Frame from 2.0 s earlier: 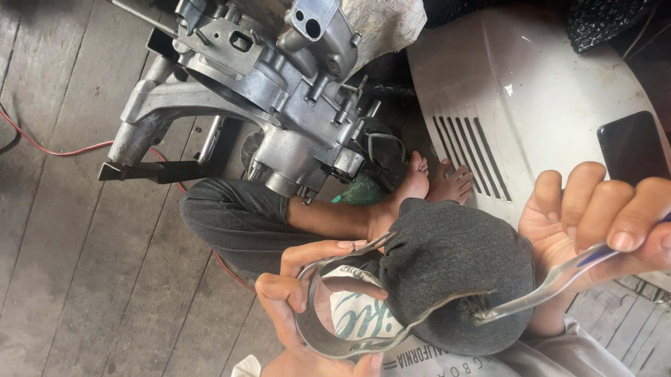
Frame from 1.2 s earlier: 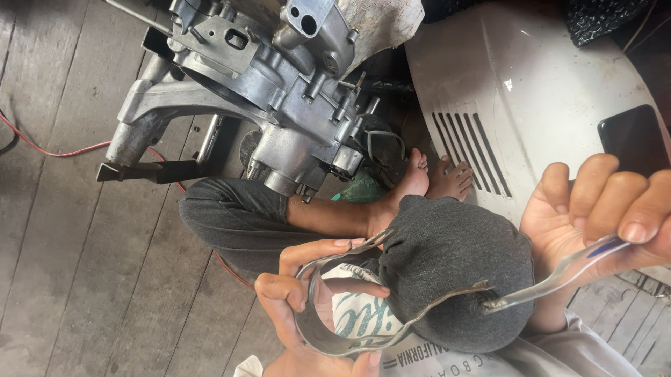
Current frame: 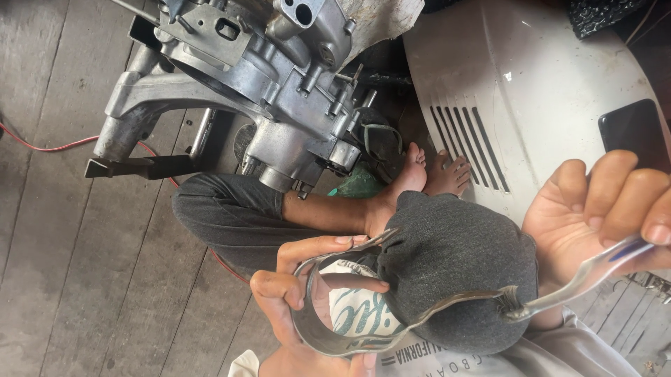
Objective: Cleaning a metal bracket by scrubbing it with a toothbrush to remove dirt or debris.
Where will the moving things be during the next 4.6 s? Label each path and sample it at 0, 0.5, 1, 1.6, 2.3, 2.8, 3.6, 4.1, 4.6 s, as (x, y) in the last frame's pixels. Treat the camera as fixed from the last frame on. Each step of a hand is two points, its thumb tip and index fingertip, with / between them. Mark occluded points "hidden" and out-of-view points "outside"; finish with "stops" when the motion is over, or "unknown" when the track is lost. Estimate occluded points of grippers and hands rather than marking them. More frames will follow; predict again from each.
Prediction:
curved metal bracket: (362, 342) (360, 336) (365, 337) (359, 345) (361, 345) (360, 343) (342, 332) (351, 348) (356, 337)
blue and white toothbrush: (600, 266) (549, 354) (552, 352) (549, 299) (530, 313) (542, 301) (567, 352) (513, 307) (507, 299)
left hand: (379, 350)/(300, 286) (377, 341)/(298, 288) (383, 341)/(302, 288) (371, 350)/(310, 285) (385, 358)/(315, 281) (383, 354)/(313, 283) (364, 337)/(295, 277) (372, 358)/(307, 288) (377, 346)/(310, 278)
right hand: outside/(647, 244) (670, 337)/(631, 326) (661, 376)/(619, 360) (646, 286)/(634, 241) (605, 323)/(609, 259) (628, 292)/(607, 275) (645, 331)/(590, 327) (576, 316)/(579, 255) (583, 293)/(594, 247)

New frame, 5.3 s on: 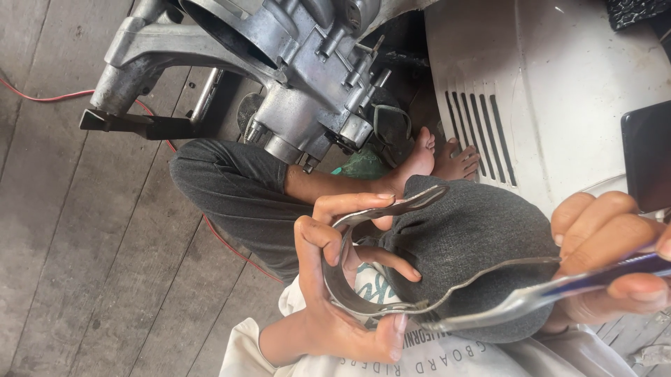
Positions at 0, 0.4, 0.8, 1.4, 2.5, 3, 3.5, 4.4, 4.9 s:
curved metal bracket: (388, 309) (386, 311) (385, 311) (388, 315) (377, 307) (382, 301) (392, 284) (374, 244) (436, 229)
blue and white toothbrush: (556, 291) (579, 281) (565, 282) (556, 288) (565, 279) (561, 285) (552, 296) (596, 325) (576, 303)
left hand: (407, 323)/(343, 250) (400, 320)/(337, 249) (399, 318)/(336, 249) (406, 326)/(336, 252) (387, 313)/(327, 242) (394, 316)/(345, 242) (411, 334)/(400, 189) (491, 351)/(346, 128) (561, 334)/(403, 129)
right hand: (645, 289)/(637, 262) (661, 265)/(625, 267) (663, 282)/(635, 270) (664, 284)/(651, 233) (665, 287)/(650, 248) (664, 284)/(646, 242) (658, 313)/(624, 270) (652, 362)/(648, 330) (641, 354)/(636, 336)

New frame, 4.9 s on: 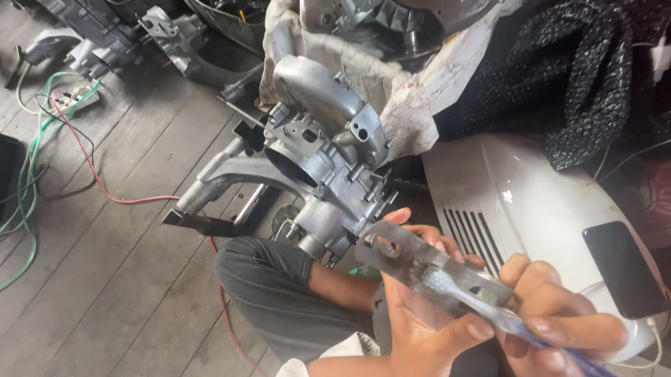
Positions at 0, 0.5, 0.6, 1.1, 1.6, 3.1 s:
curved metal bracket: (419, 267) (424, 267) (423, 265) (439, 260) (450, 267) (487, 297)
blue and white toothbrush: (508, 322) (523, 318) (524, 319) (536, 319) (539, 328) (576, 350)
left hand: (485, 319)/(401, 213) (489, 316)/(393, 217) (488, 312)/(391, 213) (500, 316)/(403, 205) (509, 334)/(428, 209) (522, 337)/(456, 219)
right hand: (549, 354)/(543, 339) (559, 335)/(548, 327) (560, 335)/(550, 327) (570, 340)/(569, 330) (564, 348)/(571, 343) (603, 352)/(602, 343)

